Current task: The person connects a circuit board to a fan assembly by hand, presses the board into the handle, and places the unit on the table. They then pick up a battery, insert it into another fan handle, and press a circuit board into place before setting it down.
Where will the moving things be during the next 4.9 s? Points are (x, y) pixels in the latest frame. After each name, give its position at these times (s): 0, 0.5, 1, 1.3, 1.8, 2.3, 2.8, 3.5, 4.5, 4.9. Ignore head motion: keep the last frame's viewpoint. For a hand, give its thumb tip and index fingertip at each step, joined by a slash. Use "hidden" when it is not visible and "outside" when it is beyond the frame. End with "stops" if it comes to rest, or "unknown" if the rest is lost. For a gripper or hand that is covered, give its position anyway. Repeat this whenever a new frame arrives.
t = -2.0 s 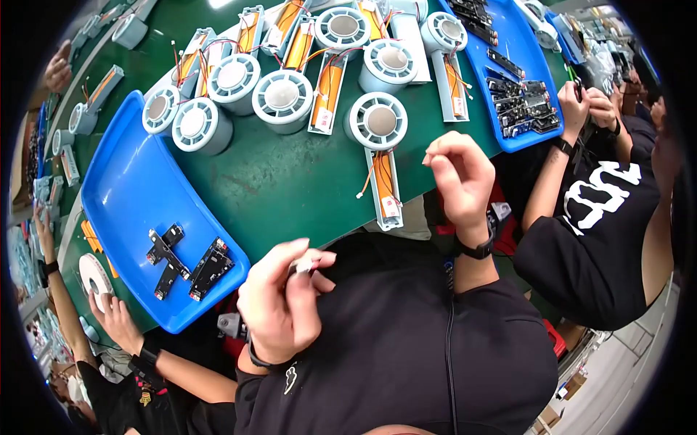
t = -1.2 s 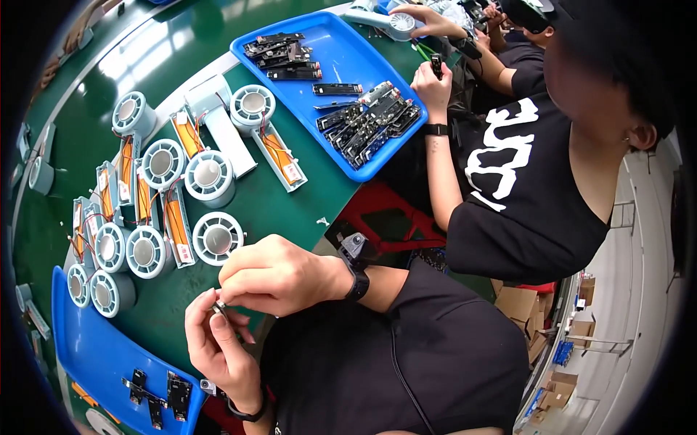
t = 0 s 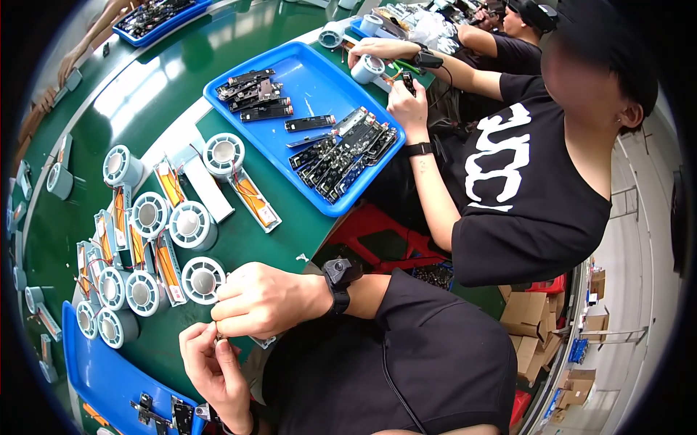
light blue handheld fan assembly: (211, 289) (211, 289) (211, 289) (211, 289) (211, 289) (211, 289) (211, 289) (228, 295) (219, 295) (219, 295)
black circuit board: (219, 338) (220, 335) (218, 337) (233, 335) (226, 327) (216, 336) (231, 333) (214, 337) (229, 327) (230, 332)
left hand: (219, 339)/(213, 328) (224, 336)/(214, 325) (226, 339)/(215, 328) (240, 333)/(226, 321) (238, 328)/(225, 314) (214, 337)/(209, 328) (235, 337)/(225, 324) (225, 330)/(200, 313) (240, 330)/(212, 316) (232, 336)/(215, 318)
right hand: (230, 327)/(236, 321) (233, 328)/(239, 319) (225, 328)/(235, 320) (241, 325)/(248, 320) (239, 318)/(237, 314) (230, 326)/(229, 316) (238, 327)/(240, 316) (267, 316)/(274, 307) (233, 312)/(220, 316) (243, 315)/(228, 316)

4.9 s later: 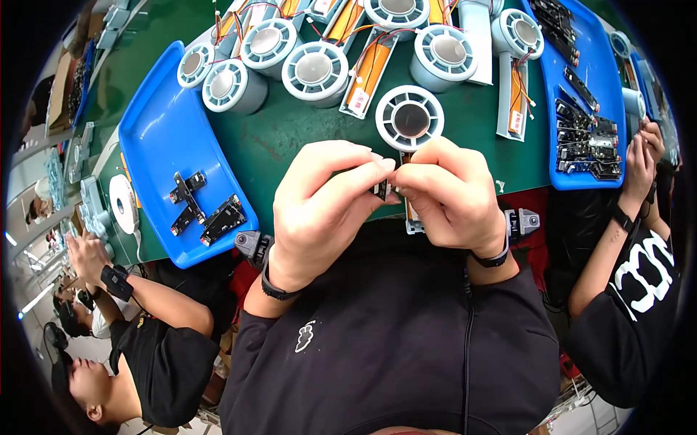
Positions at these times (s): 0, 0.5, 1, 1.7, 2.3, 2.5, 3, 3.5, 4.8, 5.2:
black circuit board: (381, 189) (374, 187) (367, 182) (359, 174) (387, 188) (385, 186) (343, 164) (411, 178) (389, 171) (374, 169)
left hand: (372, 191)/(386, 164) (382, 196)/(394, 166) (398, 187)/(409, 169) (384, 186)/(396, 165) (392, 197)/(395, 167) (403, 197)/(404, 160) (384, 186)/(370, 156) (421, 194)/(408, 161) (403, 200)/(402, 182) (393, 185)/(386, 172)
right hand: (407, 183)/(399, 173) (408, 184)/(403, 172) (406, 191)/(407, 176) (422, 154)/(434, 137) (416, 169)/(418, 158) (421, 176)/(421, 160) (397, 174)/(399, 166) (415, 177)/(418, 171) (406, 177)/(421, 176) (416, 187)/(438, 185)

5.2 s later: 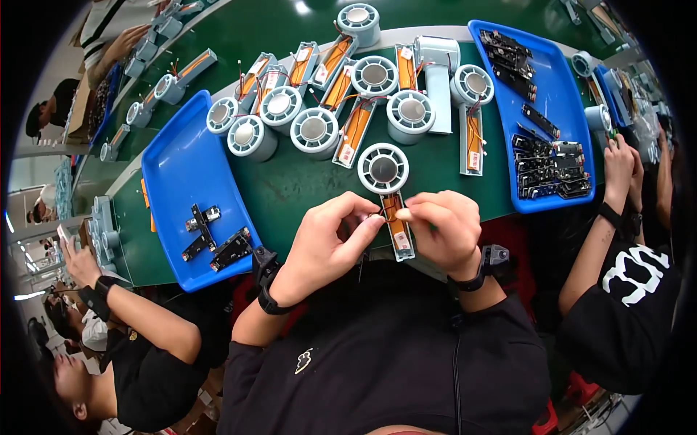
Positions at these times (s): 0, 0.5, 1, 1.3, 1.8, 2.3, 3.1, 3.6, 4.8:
light blue handheld fan assembly: (390, 196) (395, 234) (391, 226) (320, 278) (127, 215) (124, 243) stops
black circuit board: (365, 219) (422, 221) (456, 206) (447, 224) hidden hidden (133, 226) stops
left hand: (376, 225)/(370, 214) (394, 203)/(415, 187) (402, 216)/(417, 203) (354, 247)/(361, 226) (131, 210)/(124, 216) (195, 201)/(180, 195) (197, 60)/(188, 55) (224, 68)/(205, 53) (257, 112)/(238, 92)
right hand: (393, 224)/(410, 220) (418, 242)/(419, 229) (434, 221)/(434, 219) (529, 239)/(477, 229) (454, 196)/(449, 200) (458, 202)/(453, 206) (448, 200)/(445, 206) unknown

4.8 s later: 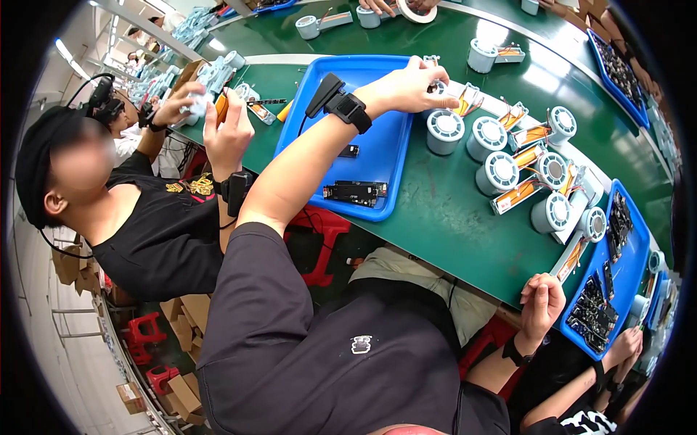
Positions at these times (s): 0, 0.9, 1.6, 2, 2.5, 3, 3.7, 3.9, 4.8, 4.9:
light blue handheld fan assembly: (438, 87) (483, 272) (499, 249) (505, 242) stops
black circuit board: hidden hidden (460, 235) (491, 291) (477, 250) (473, 257) (466, 266) (472, 266) (454, 270) (450, 270)
left hand: (454, 113)/(443, 85) (450, 284)/(484, 281) (457, 247)/(485, 214) (476, 273)/(486, 260) (470, 257)/(481, 243) (467, 263)/(470, 259) (460, 277)/(498, 244) (475, 285)/(494, 244) (452, 276)/(477, 263) (450, 277)/(474, 266)
right hand: (543, 284)/(533, 284) (479, 293)/(504, 256) (476, 285)/(501, 272) (502, 285)/(502, 277) (511, 268)/(511, 259) (487, 268)/(492, 257) (487, 272)/(496, 265) (484, 266)/(495, 255) (479, 262)/(502, 258) (480, 265)/(502, 260)

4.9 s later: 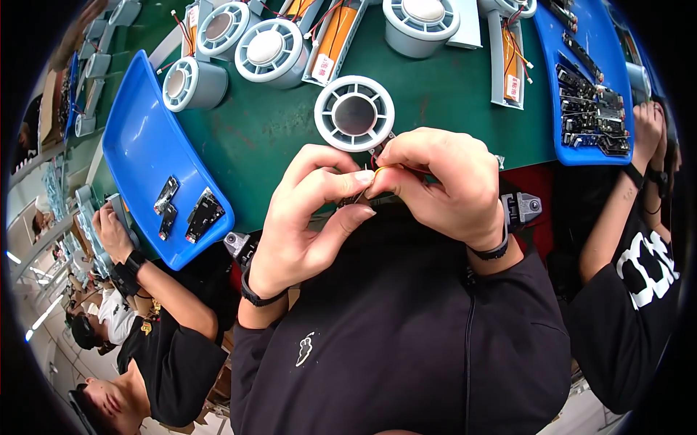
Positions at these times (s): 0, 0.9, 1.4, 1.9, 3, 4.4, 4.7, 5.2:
light blue handheld fan assembly: (366, 136) (366, 136) (366, 136) (366, 136) (380, 141) (365, 134) stops
black circuit board: (354, 198) (340, 177) (346, 178) (355, 162) (318, 145) (353, 173) (344, 188) (351, 193)
left hand: (356, 211)/(366, 183) (355, 190)/(338, 157) (362, 189)/(348, 159) (375, 171)/(371, 155) (336, 156)/(319, 122) (364, 189)/(363, 149) (344, 190)/(339, 157) (353, 191)/(352, 164)
right hand: (371, 179)/(389, 157) (359, 168)/(348, 157) (364, 168)/(353, 158) (388, 176)/(381, 158) (414, 165)/(390, 164) (381, 167)/(376, 154) (361, 173)/(374, 167) (366, 169)/(383, 161)

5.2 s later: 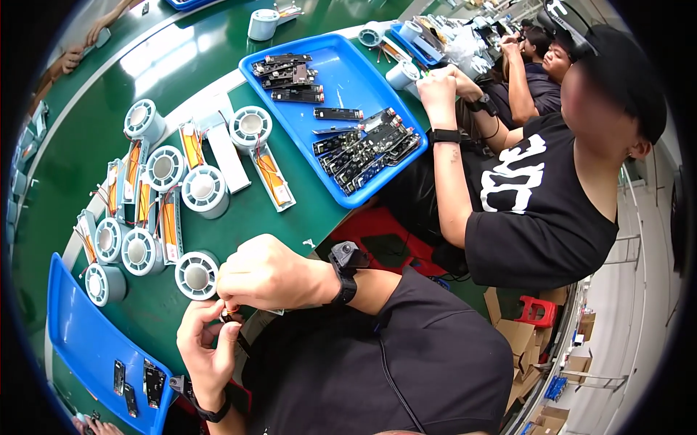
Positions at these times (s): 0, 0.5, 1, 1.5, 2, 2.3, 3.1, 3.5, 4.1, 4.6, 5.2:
light blue handheld fan assembly: (207, 284) (226, 281) (241, 294) (240, 283) (235, 278) (233, 268) (228, 261) (236, 251) (181, 252) (102, 124) (102, 121)
black circuit board: (233, 324) (270, 292) (267, 267) (251, 259) (252, 262) (268, 256) (268, 257) (285, 251) (247, 254) (112, 109) (115, 99)
left hand: (233, 322)/(222, 305) (246, 322)/(229, 289) (242, 289)/(236, 282) (234, 275)/(228, 275) (230, 293)/(227, 284) (230, 286)/(226, 275) (240, 288)/(234, 283) (245, 289)/(239, 284) (206, 285)/(212, 280) (102, 131)/(103, 123) (118, 280)/(86, 253)
right hand: (229, 304)/(233, 293) (272, 318)/(268, 301) (275, 277)/(265, 267) (261, 264)/(243, 254) (262, 269)/(240, 254) (267, 266)/(250, 244) (274, 266)/(256, 253) (287, 254)/(262, 250) (311, 242)/(268, 263) (292, 235)/(269, 258) (276, 246)/(270, 261)

